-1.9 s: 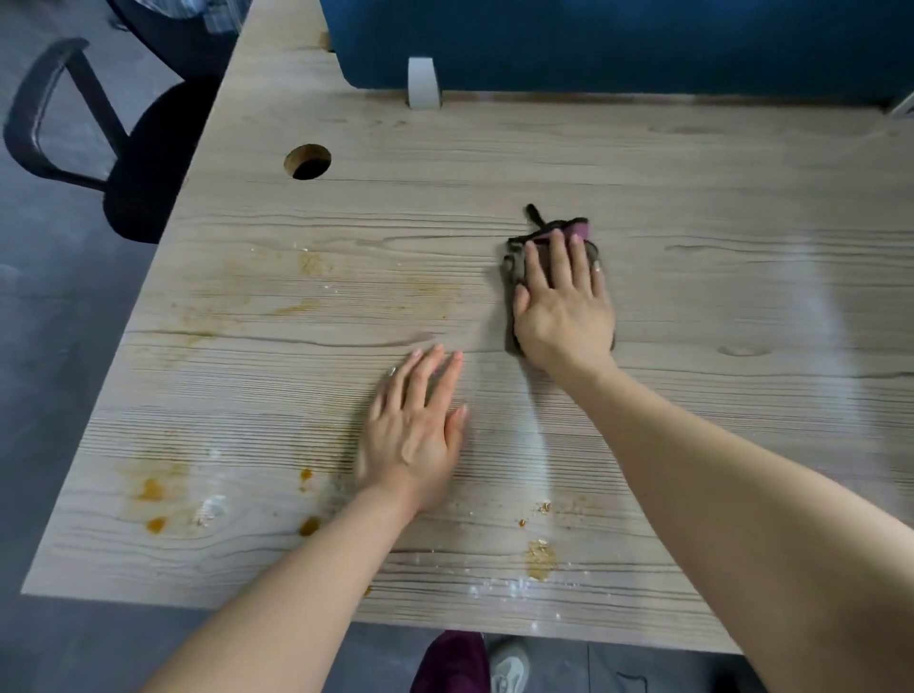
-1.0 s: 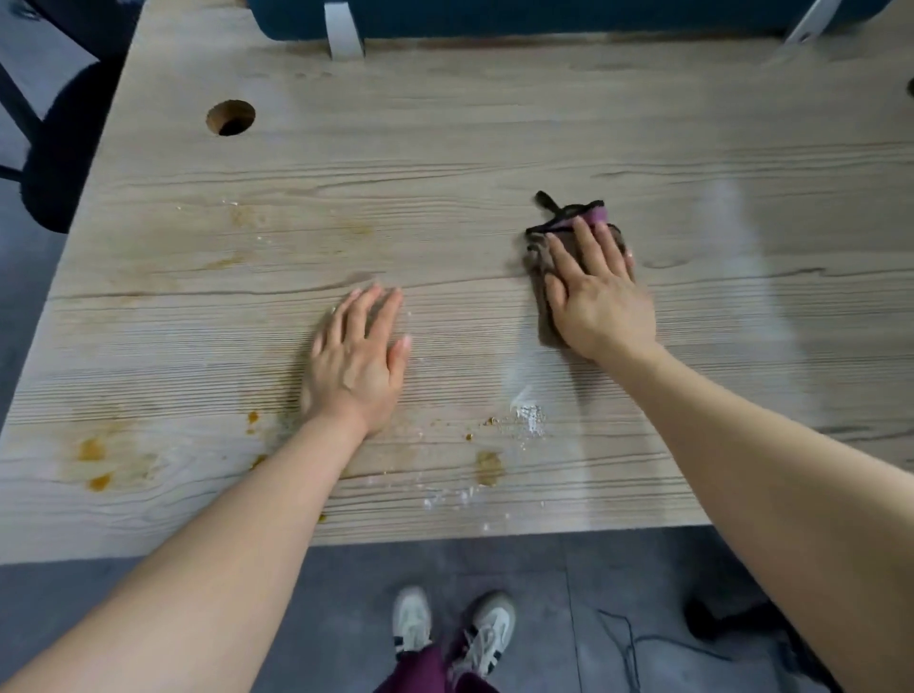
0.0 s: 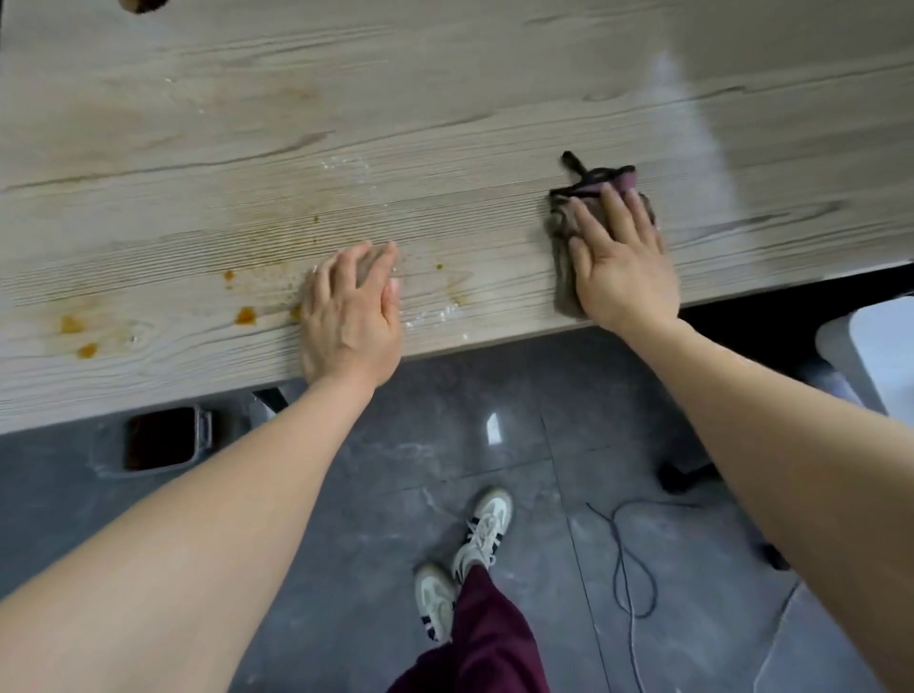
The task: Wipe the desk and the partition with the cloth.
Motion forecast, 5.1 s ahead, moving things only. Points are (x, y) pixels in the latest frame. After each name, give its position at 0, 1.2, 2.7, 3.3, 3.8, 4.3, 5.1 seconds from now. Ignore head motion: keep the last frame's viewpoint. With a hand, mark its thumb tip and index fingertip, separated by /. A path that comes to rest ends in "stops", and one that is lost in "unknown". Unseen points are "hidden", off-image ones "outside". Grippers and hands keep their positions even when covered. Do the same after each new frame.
gray-brown and purple cleaning cloth: (603, 240) (573, 263) (381, 267) (389, 252) (365, 275) (397, 237) (358, 221)
left hand: (387, 279)/(385, 244) (384, 277)/(386, 246) (269, 294)/(265, 257) (272, 296)/(266, 256) (269, 295)/(265, 256) (271, 294)/(266, 255) (250, 218)/(249, 194)
right hand: (571, 239)/(571, 200) (540, 265)/(555, 222) (358, 274)/(356, 219) (356, 259)/(367, 200) (334, 287)/(344, 229) (363, 243)/(367, 190) (328, 238)/(325, 188)

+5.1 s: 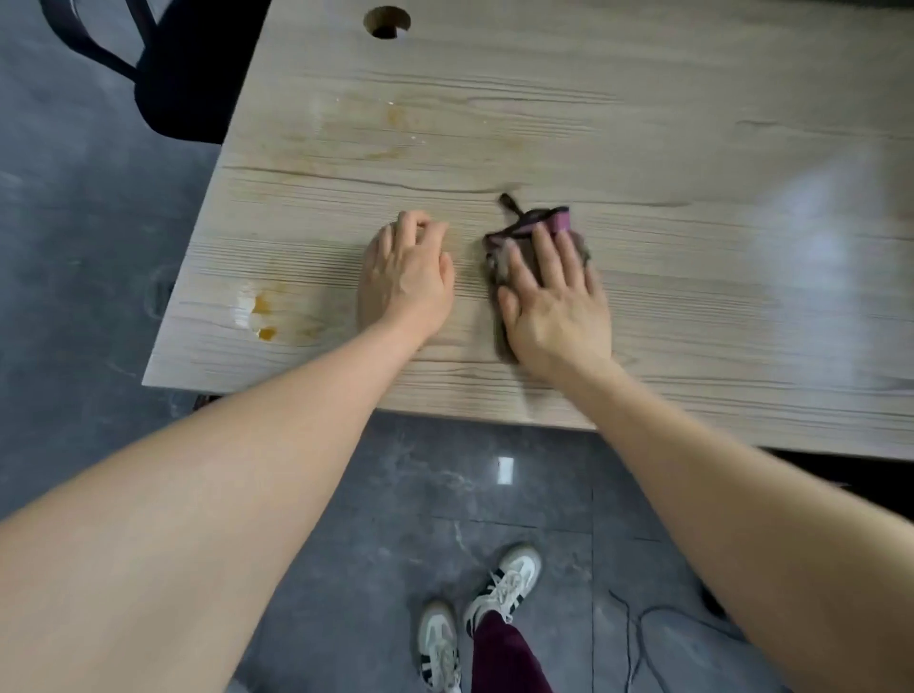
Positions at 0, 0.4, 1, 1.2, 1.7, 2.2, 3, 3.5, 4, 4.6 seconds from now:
gray-brown and purple cleaning cloth: (536, 280) (557, 209) (572, 192) (504, 249) (504, 221) (568, 127) (513, 132) (514, 120) (517, 117) (553, 79)
left hand: (439, 251)/(440, 228) (440, 228)/(443, 191) (442, 229)/(440, 192) (441, 234)/(444, 193) (442, 234)/(442, 200) (456, 137)/(453, 110) (452, 144)/(450, 118) (456, 133)/(454, 123) (457, 137)/(454, 120) (461, 91)/(457, 104)
right hand: (504, 289)/(511, 240) (526, 214)/(530, 173) (540, 193)/(554, 150) (477, 262)/(478, 216) (480, 228)/(475, 185) (540, 125)/(540, 94) (492, 136)/(482, 96) (496, 118)/(487, 84) (495, 117)/(488, 81) (528, 80)/(530, 46)

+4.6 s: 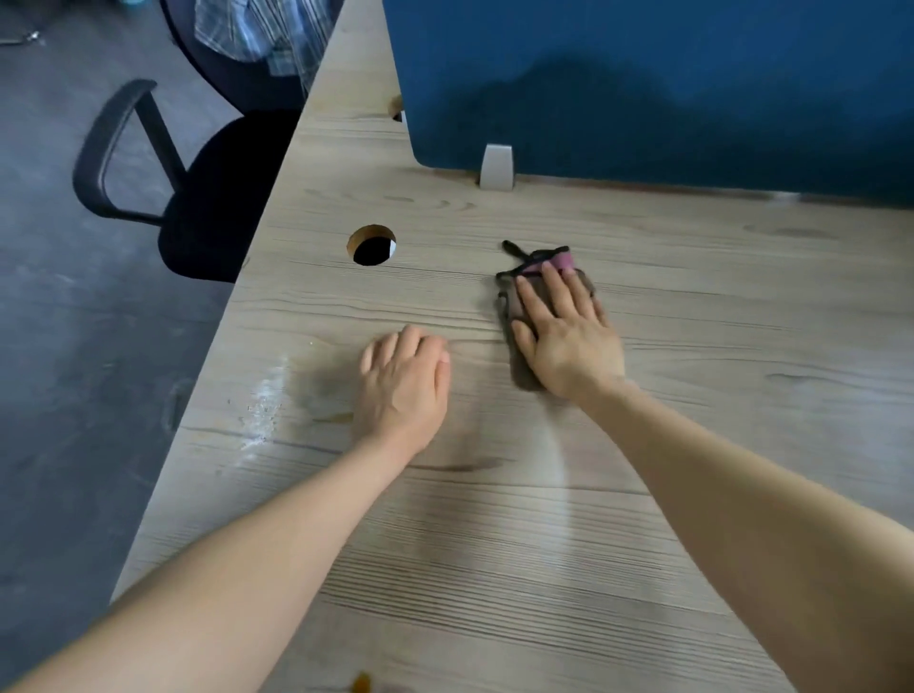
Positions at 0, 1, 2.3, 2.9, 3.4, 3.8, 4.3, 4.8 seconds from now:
gray-brown and purple cleaning cloth: (547, 314) (521, 309) (501, 292) (464, 298) (401, 393) (481, 420) (702, 447) (324, 674)
left hand: (438, 354)/(438, 350) (420, 333)/(419, 308) (295, 373)/(298, 348) (299, 376)/(298, 351) (310, 382)/(319, 366) (427, 353)/(425, 349) (578, 349)/(563, 336) unknown
right hand: (517, 319)/(522, 275) (501, 307)/(493, 269) (472, 293)/(484, 255) (437, 297)/(439, 258) (402, 389)/(364, 377) (446, 385)/(405, 380) (838, 367)/(803, 330) (381, 462)/(380, 500)

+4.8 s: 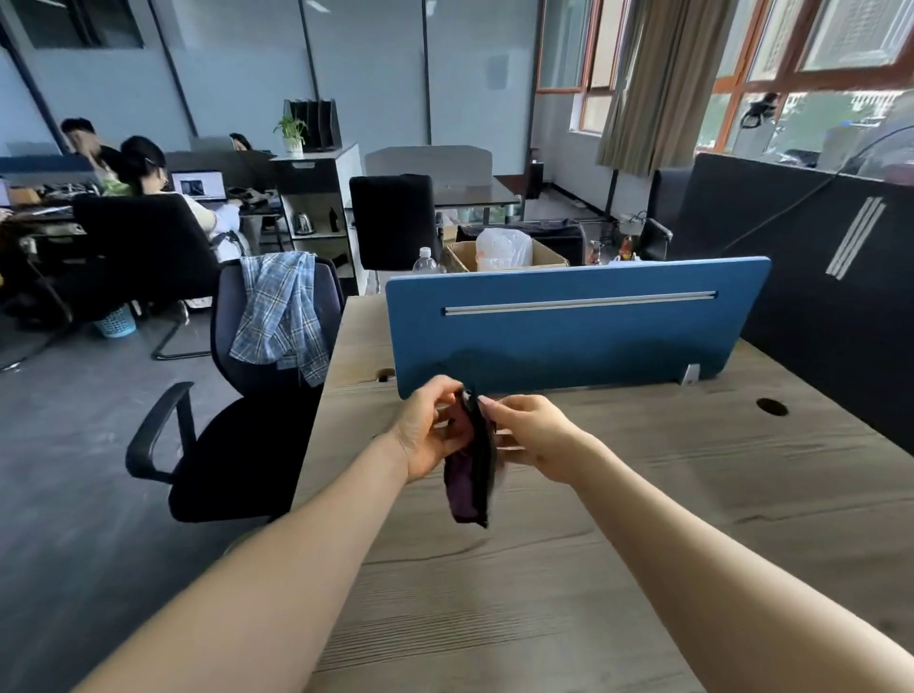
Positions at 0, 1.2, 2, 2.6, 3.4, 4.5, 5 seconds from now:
gray-brown and purple cleaning cloth: (470, 460) (507, 457) (473, 445) (451, 463) (371, 539) (398, 502) (373, 485)
left hand: (467, 394)/(469, 397) (506, 406)/(519, 407) (443, 409)/(429, 397) (423, 418)/(414, 441) (378, 509)/(361, 498) (416, 488)/(408, 464) (390, 468)/(380, 444)
right hand: (477, 404)/(475, 418) (610, 351)/(564, 373) (525, 425)/(526, 420) (499, 427)/(510, 446) (427, 473)/(413, 489) (470, 496)/(471, 480) (471, 495)/(471, 477)

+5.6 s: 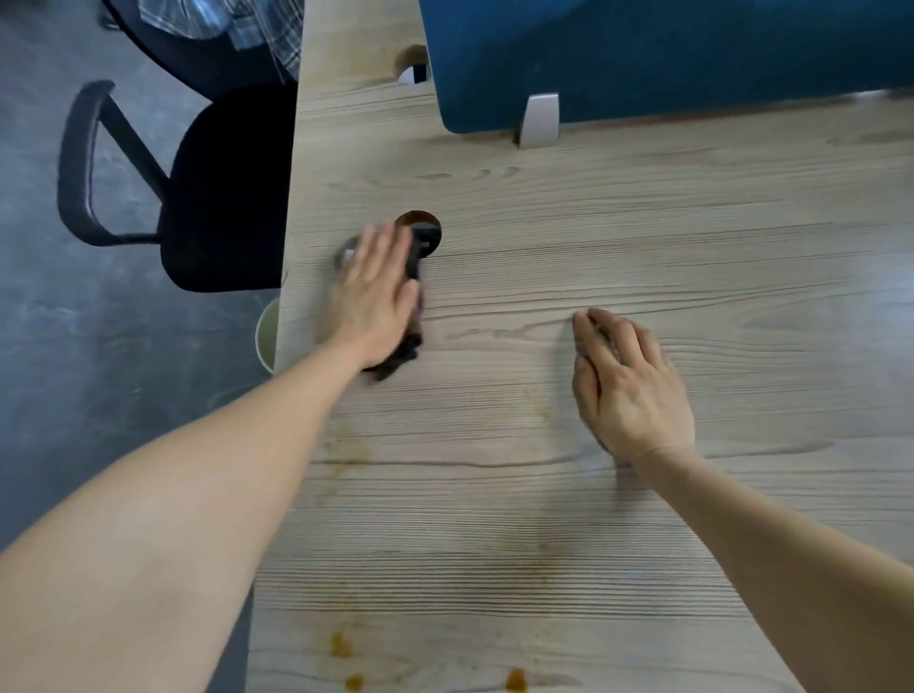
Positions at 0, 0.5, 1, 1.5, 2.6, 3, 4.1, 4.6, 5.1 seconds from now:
gray-brown and purple cleaning cloth: (383, 300) (454, 375) (493, 391) (543, 394) (645, 435) (585, 407) (636, 468) (588, 476) (398, 475)
left hand: (409, 271)/(394, 221) (501, 367)/(486, 302) (534, 388)/(529, 324) (581, 377)/(566, 319) (691, 434)/(698, 370) (627, 395)/(615, 333) (688, 480)/(683, 409) (634, 488)/(627, 419) (435, 468)/(421, 407)
right hand: (582, 356)/(584, 313) (584, 356)/(585, 314) (585, 356)/(587, 314) (619, 346)/(609, 324) (763, 404)/(752, 378) (745, 421)/(749, 397) (745, 416)/(748, 391) (745, 417)/(742, 396) (527, 396)/(525, 378)

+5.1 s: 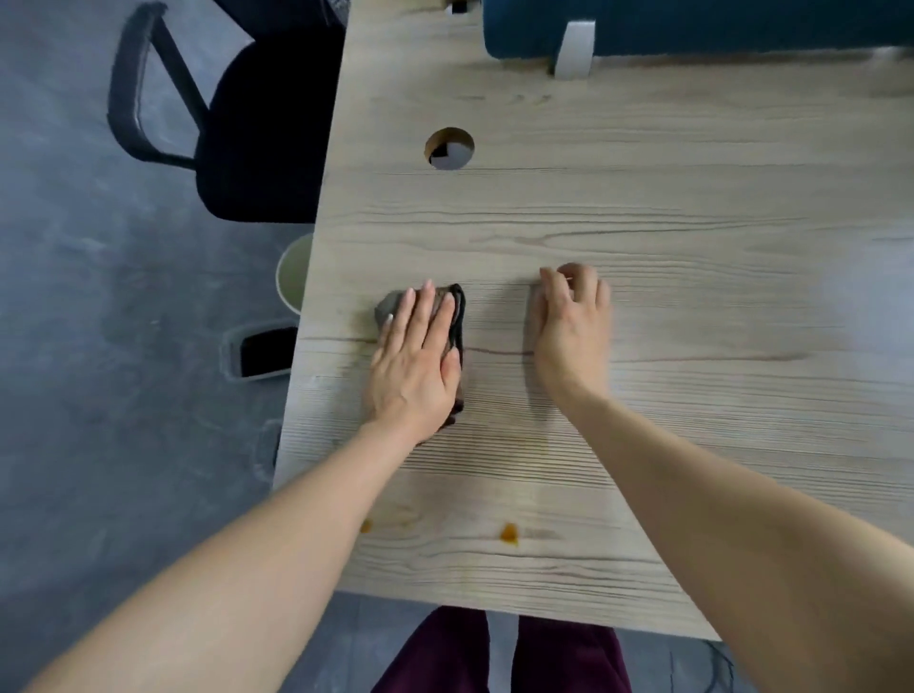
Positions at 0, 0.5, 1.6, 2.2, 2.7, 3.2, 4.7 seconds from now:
gray-brown and purple cleaning cloth: (421, 351) (353, 337) (342, 377) (344, 342) (450, 366) (529, 355) (690, 412)
left hand: (456, 347)/(448, 295) (382, 315)/(363, 267) (374, 359)/(353, 311) (375, 318)/(357, 274) (483, 356)/(483, 303) (570, 352)/(579, 297) (736, 428)/(755, 367)
right hand: (546, 290)/(545, 281) (534, 304)/(538, 280) (537, 301)/(541, 280) (540, 302)/(543, 286) (636, 321)/(639, 297) (738, 401)/(743, 381) (858, 461)/(852, 447)

